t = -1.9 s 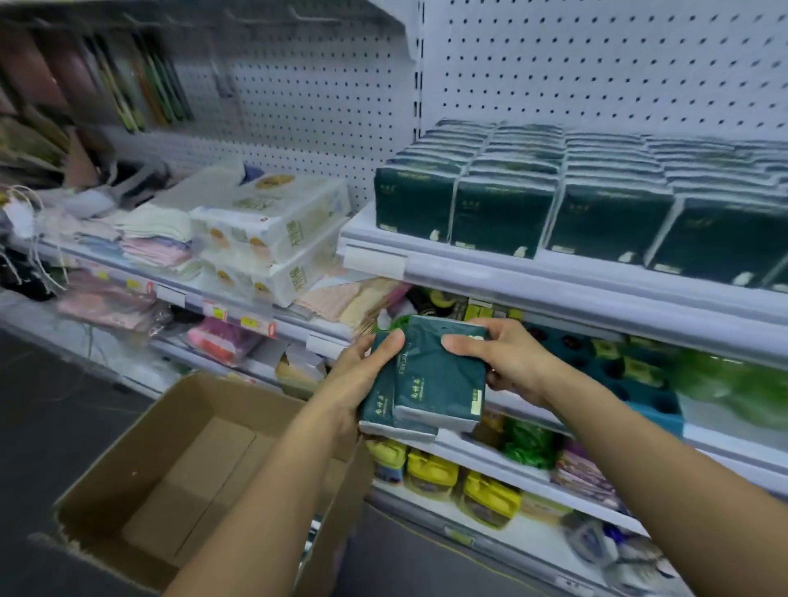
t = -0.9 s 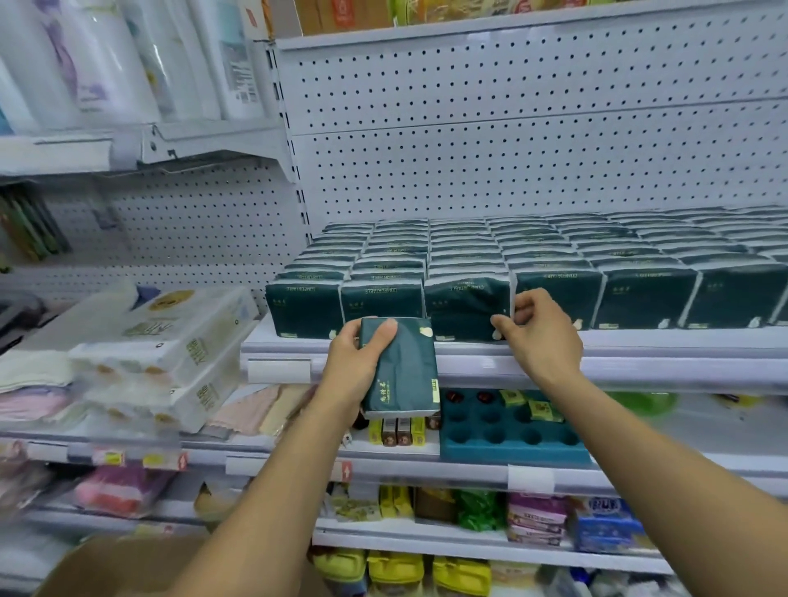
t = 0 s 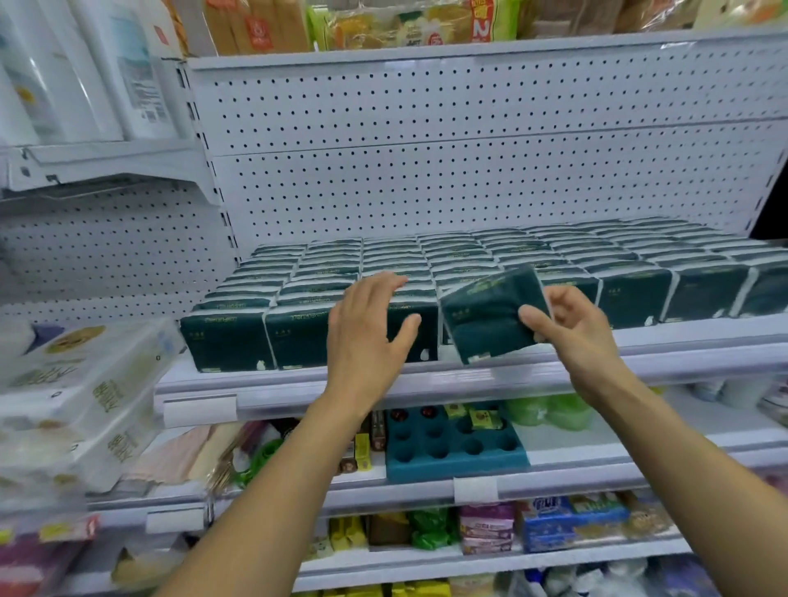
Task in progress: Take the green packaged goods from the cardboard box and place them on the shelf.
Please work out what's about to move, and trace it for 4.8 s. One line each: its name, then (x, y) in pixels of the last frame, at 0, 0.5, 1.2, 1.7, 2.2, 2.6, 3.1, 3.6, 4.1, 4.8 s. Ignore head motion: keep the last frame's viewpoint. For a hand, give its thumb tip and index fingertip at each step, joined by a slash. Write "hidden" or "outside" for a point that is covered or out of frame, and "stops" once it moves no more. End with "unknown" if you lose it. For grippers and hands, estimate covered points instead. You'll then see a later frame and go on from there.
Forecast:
green tissue pack: (495, 315) (485, 319) (481, 324) (489, 323) stops
green tissue pack: hidden hidden hidden hidden hidden outside outside outside outside (539, 419)
green tissue pack: hidden hidden hidden hidden hidden outside outside outside outside (464, 476)
left hand: (414, 310)/(402, 276) (415, 326)/(415, 279) (417, 330)/(417, 292) (391, 414)/(362, 355) outside outside outside outside outside (451, 430)/(433, 423)
right hand: (519, 312)/(531, 305) (507, 316)/(525, 315) (511, 319)/(530, 295) (429, 403)/(431, 349) outside/(211, 576) outside outside outside outside/(244, 580) (569, 424)/(575, 414)

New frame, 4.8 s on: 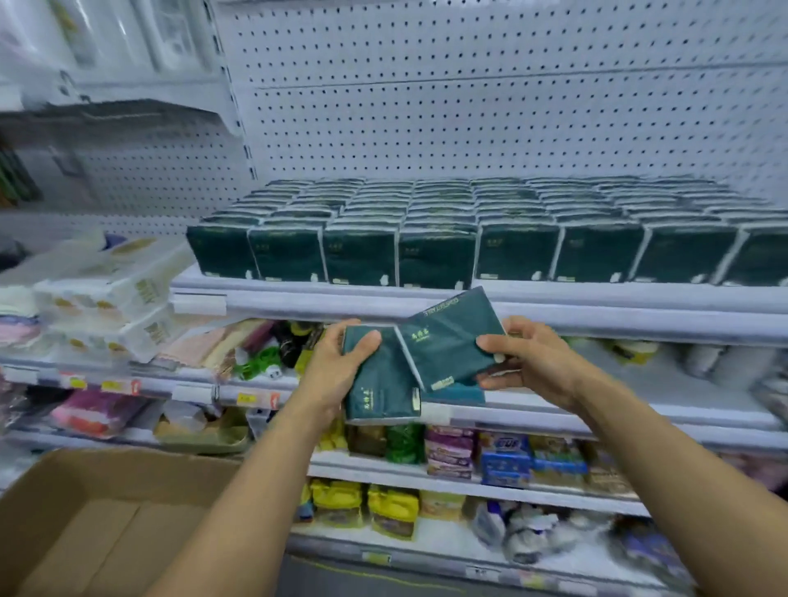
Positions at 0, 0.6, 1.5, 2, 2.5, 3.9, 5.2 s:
green tissue pack: (452, 338) (521, 254) (529, 259) stops
green tissue pack: (379, 374) (438, 310) (533, 293) (622, 260) (603, 265) hidden hidden
left hand: (377, 338)/(368, 332) (437, 266)/(421, 256) (514, 225)/(512, 213) (526, 275)/(533, 212) (527, 259)/(535, 211) (137, 557)/(83, 519) (101, 585)/(99, 585)
right hand: (475, 345)/(486, 339) (543, 262)/(555, 266) (549, 285)/(555, 277) (645, 258)/(660, 259) (631, 264)/(653, 265) (188, 503)/(189, 469) (119, 571)/(131, 578)

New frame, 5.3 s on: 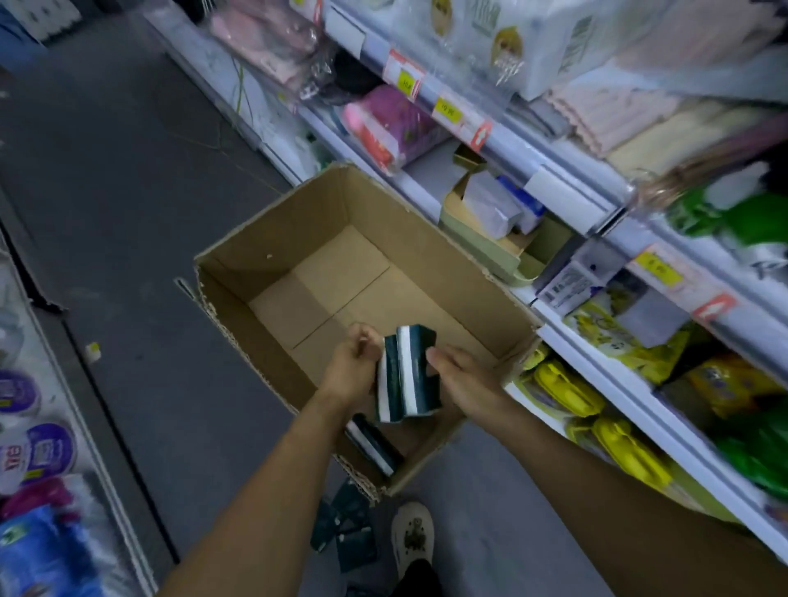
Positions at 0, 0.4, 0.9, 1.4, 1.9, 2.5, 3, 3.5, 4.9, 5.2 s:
green tissue pack: (419, 369) (623, 398) hidden hidden hidden hidden hidden hidden hidden hidden
green tissue pack: (389, 379) (588, 461) hidden hidden hidden hidden hidden hidden hidden hidden
left hand: (380, 337)/(381, 348) (636, 385)/(604, 373) unknown
right hand: (424, 349)/(422, 367) (655, 438)/(667, 384) unknown

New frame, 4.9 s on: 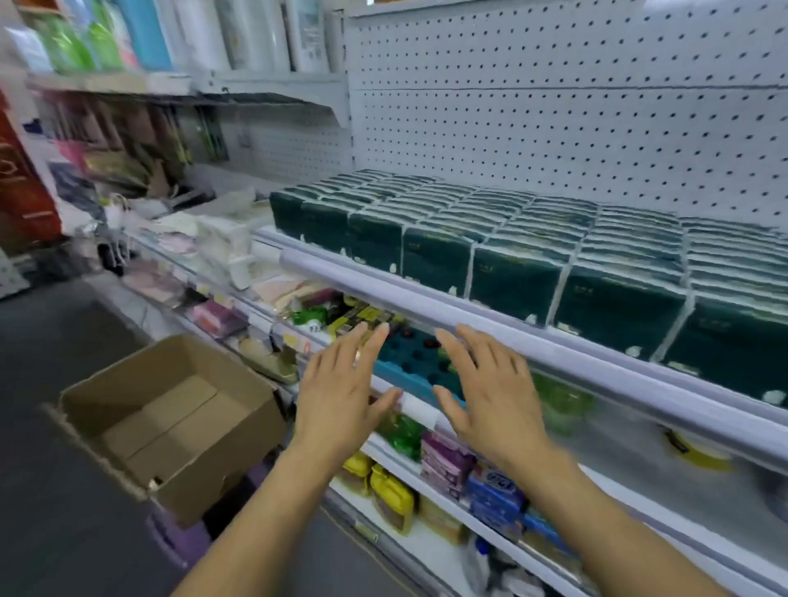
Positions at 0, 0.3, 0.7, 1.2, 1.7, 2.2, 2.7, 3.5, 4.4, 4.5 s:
green tissue pack: hidden hidden hidden (143, 465) (172, 503) (185, 424) (203, 405) (613, 411) (605, 312) (608, 314)
left hand: (401, 391)/(380, 326) (268, 366)/(248, 319) (175, 366)/(154, 330) (146, 425)/(136, 407) (164, 478)/(155, 480) (173, 425)/(171, 419) (214, 386)/(220, 367) (545, 352)/(551, 301) (574, 303)/(600, 243) (573, 299)/(601, 255)
right hand: (438, 386)/(446, 338) (296, 356)/(306, 324) (198, 357)/(211, 332) (183, 412)/(183, 399) (212, 432)/(214, 428) (207, 412)/(217, 397) (217, 392)/(225, 392) (641, 424)/(656, 422) (631, 323)/(676, 322) (627, 329)/(697, 293)

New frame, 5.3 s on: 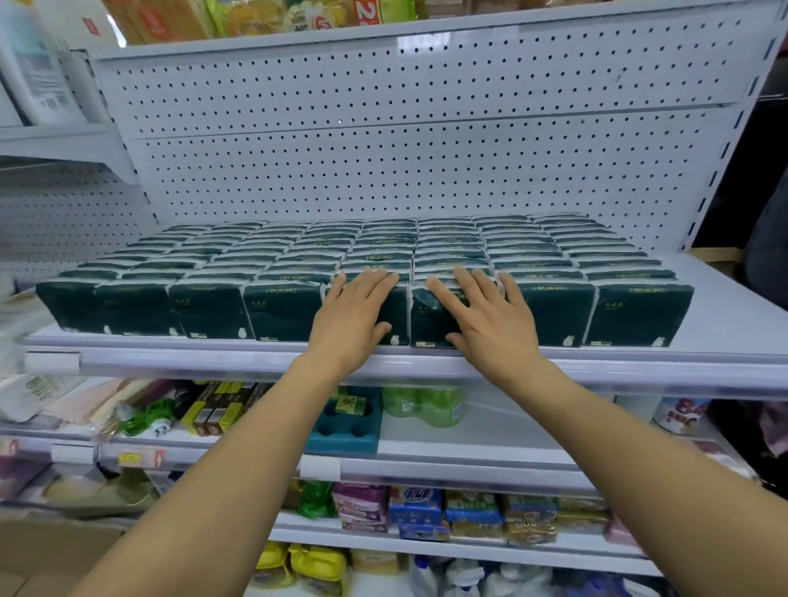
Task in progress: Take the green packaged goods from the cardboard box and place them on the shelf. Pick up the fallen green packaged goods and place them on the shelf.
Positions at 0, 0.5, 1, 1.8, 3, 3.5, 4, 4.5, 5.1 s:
left hand: (388, 316)/(392, 263) (381, 320)/(391, 267) (375, 323)/(360, 267) outside outside outside outside outside outside
right hand: (453, 343)/(442, 282) (435, 332)/(431, 272) (412, 312)/(429, 269) outside/(122, 579) outside outside outside outside outside

